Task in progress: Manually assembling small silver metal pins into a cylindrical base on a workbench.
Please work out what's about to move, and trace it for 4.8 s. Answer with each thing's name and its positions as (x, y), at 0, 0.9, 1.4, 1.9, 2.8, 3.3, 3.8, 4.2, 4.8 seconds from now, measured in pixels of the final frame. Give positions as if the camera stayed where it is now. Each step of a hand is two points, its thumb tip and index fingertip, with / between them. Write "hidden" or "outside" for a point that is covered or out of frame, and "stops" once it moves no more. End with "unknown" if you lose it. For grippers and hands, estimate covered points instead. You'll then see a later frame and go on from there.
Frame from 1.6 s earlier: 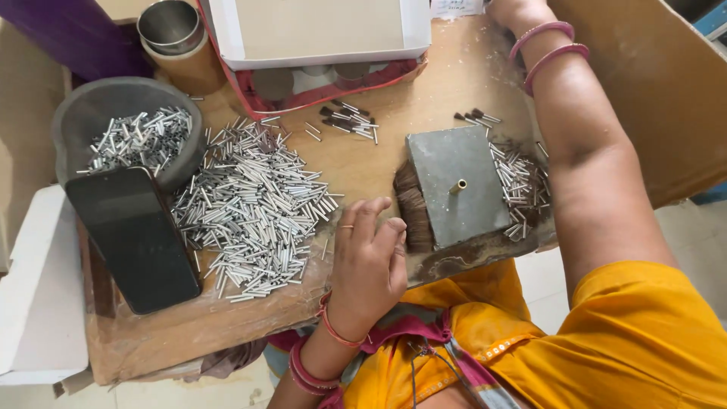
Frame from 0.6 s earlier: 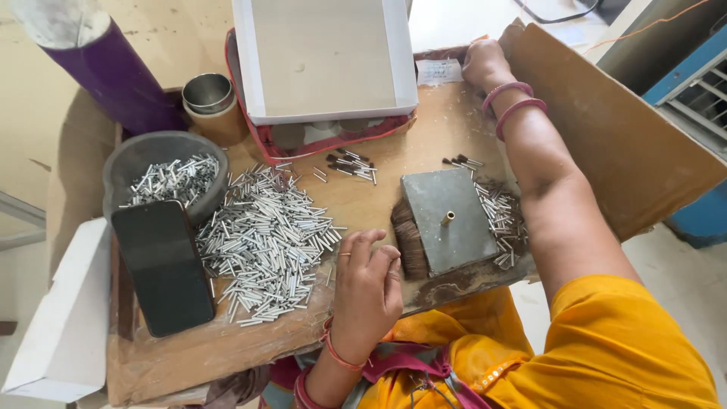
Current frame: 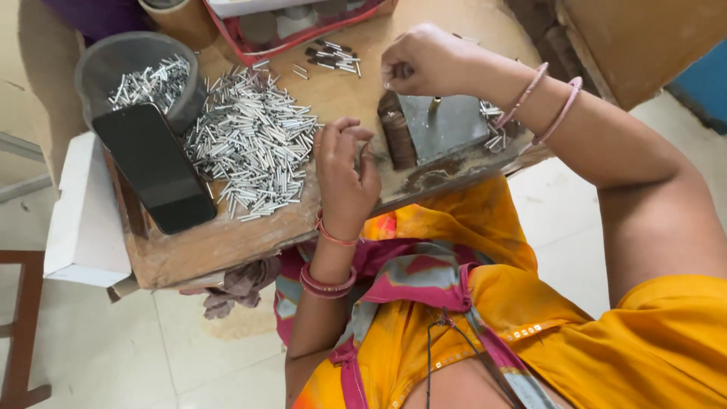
left hand: (366, 148)/(366, 134) (361, 151)/(357, 140) (359, 155)/(354, 144) (360, 157)/(355, 143) (366, 158)/(365, 147) (380, 164)/(373, 151) (451, 184)/(391, 126) (431, 148)/(374, 99) (453, 182)/(384, 113)
right hand: (396, 84)/(394, 81) (411, 138)/(404, 135) (410, 128)/(403, 128) (397, 94)/(395, 97) (416, 177)/(418, 173) (419, 170)/(424, 166) (477, 178)/(482, 176) (475, 179)/(482, 178) (474, 173)/(482, 172)

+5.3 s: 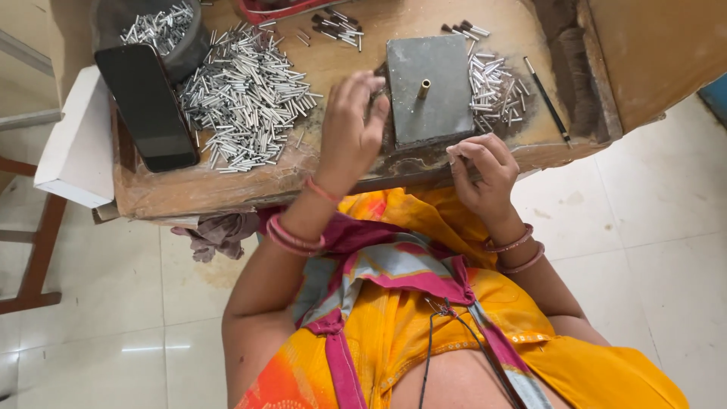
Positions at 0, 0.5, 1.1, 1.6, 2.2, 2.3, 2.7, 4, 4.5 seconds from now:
left hand: (387, 99)/(376, 80) (379, 53)/(378, 57) (349, 23)/(372, 25) (402, 89)/(372, 56) (355, 122)/(389, 90) (348, 128)/(376, 94) (345, 133)/(366, 98) (385, 145)/(384, 136) (380, 127)/(360, 85)
right hand: (453, 151)/(455, 148) (446, 151)/(448, 150) (443, 146)/(445, 147) (452, 141)/(452, 139) (396, 139)/(394, 124) (399, 139)/(398, 126) (391, 141)/(390, 132) (406, 180)/(407, 174) (402, 185)/(403, 178)

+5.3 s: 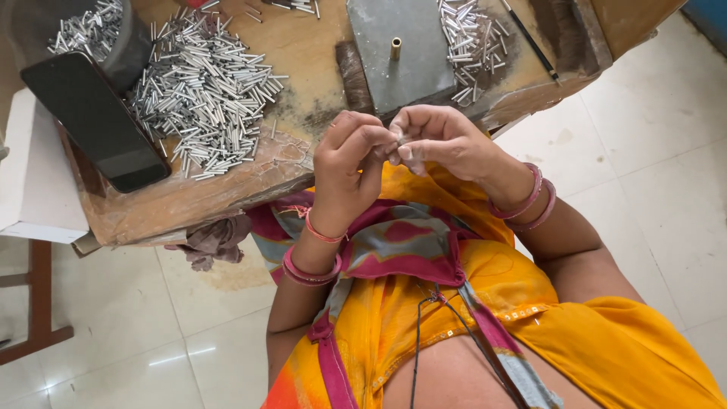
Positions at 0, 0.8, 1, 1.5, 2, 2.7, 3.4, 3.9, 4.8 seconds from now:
small silver metal tube: hidden hidden hidden hidden hidden (383, 131) (385, 134) (406, 147) (399, 145)
tuft of brown bristles: (395, 141) (332, 124) (337, 131) (374, 141) (393, 137) (396, 135) (410, 139) (415, 145) (404, 141)
left hand: (386, 142)/(390, 137) (323, 131)/(320, 129) (320, 135)/(318, 136) (372, 142)/(368, 141) (284, 128)/(283, 119) (389, 145)/(393, 132) (389, 141)/(388, 140) (404, 155)/(391, 150) (402, 149)/(392, 146)
right hand: (405, 148)/(396, 140) (383, 125)/(385, 116) (365, 130)/(364, 118) (385, 145)/(382, 138) (398, 136)/(401, 127) (410, 131)/(405, 129) (427, 140)/(422, 135) (427, 141)/(425, 136) (420, 143)/(411, 132)

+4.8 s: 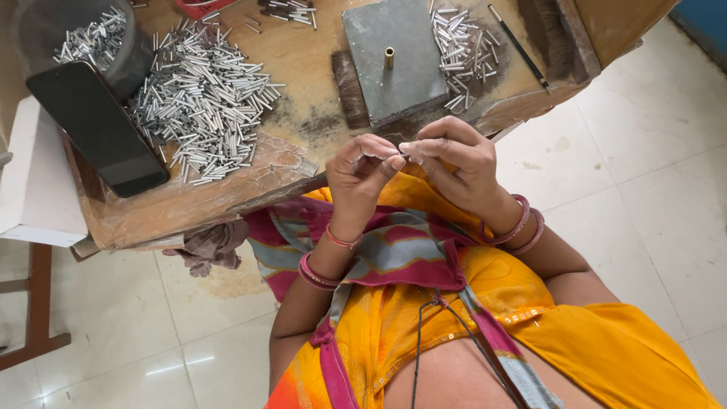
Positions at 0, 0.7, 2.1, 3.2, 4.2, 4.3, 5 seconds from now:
small silver metal tube: (396, 155) (400, 154) (405, 128) (414, 137) (412, 152) stops
left hand: (400, 158)/(390, 156) (400, 156)/(392, 154) (387, 137)/(395, 147) (393, 159)/(394, 159) (401, 164)/(399, 167) stops
right hand: (417, 153)/(409, 143) (418, 151)/(414, 143) (422, 145)/(420, 144) (435, 145)/(441, 140) (426, 165)/(428, 166) (419, 169)/(421, 171) (415, 160)/(411, 161)

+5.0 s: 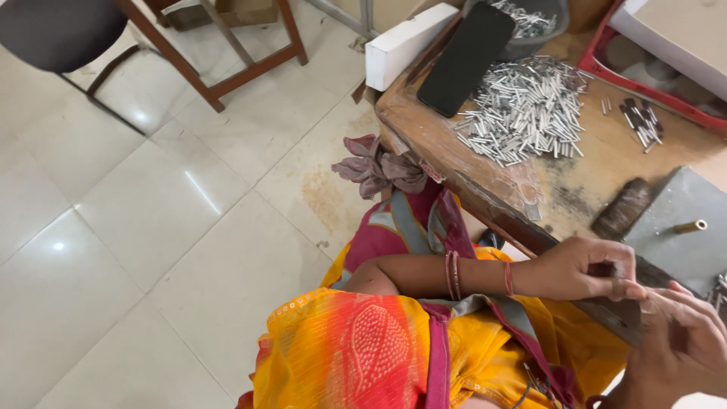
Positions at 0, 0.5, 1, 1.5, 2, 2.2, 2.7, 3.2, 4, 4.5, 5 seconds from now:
small silver metal tube: (644, 294) (626, 298) (637, 295) (639, 280) outside stops
tuft of brown bristles: hidden hidden hidden hidden hidden hidden hidden hidden (622, 278) (640, 287) (637, 289)
left hand: (635, 298)/(620, 293) (634, 297)/(618, 299) (646, 299)/(631, 295) (636, 285)/(631, 277) (609, 247)/(646, 216) (591, 247)/(628, 213) (615, 241)/(635, 231) (622, 243)/(629, 232) (603, 262)/(656, 263) (642, 284)/(648, 281) (633, 287)/(631, 286)
right hand: (649, 306)/(647, 303) (654, 312)/(659, 307) (666, 313)/(680, 305) (680, 291)/(686, 291) (656, 274)/(662, 268) (623, 251)/(635, 240) (625, 247)/(632, 244) (625, 285)/(632, 283) (619, 291)/(634, 290) (614, 314)/(610, 305) (641, 299)/(653, 296)

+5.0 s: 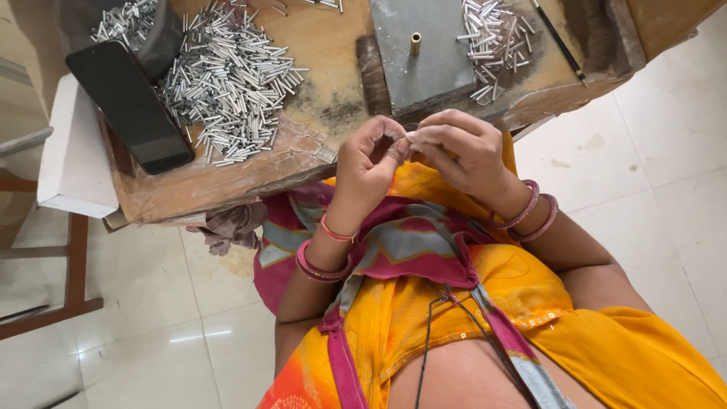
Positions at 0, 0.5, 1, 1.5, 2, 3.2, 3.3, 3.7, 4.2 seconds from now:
small silver metal tube: hidden hidden hidden hidden (424, 140) (432, 147) (431, 146) (435, 149) (440, 149)
tuft of brown bristles: (408, 137) (412, 137) (416, 127) (421, 146) (435, 137) (441, 145) hidden hidden hidden
left hand: (405, 137)/(403, 138) (311, 91)/(309, 84) (405, 132)/(408, 123) (415, 150)/(419, 137) (423, 149)/(416, 144) (425, 152)/(413, 148) (429, 154)/(418, 147) (431, 152)/(422, 151) (434, 155)/(424, 150)
right hand: (418, 140)/(417, 133) (416, 137)/(423, 130) (434, 124)/(424, 124) (433, 142)/(425, 138) (457, 142)/(452, 134) (447, 149)/(445, 130) (444, 149)/(442, 137) (444, 149)/(447, 141) (447, 148)/(454, 140)

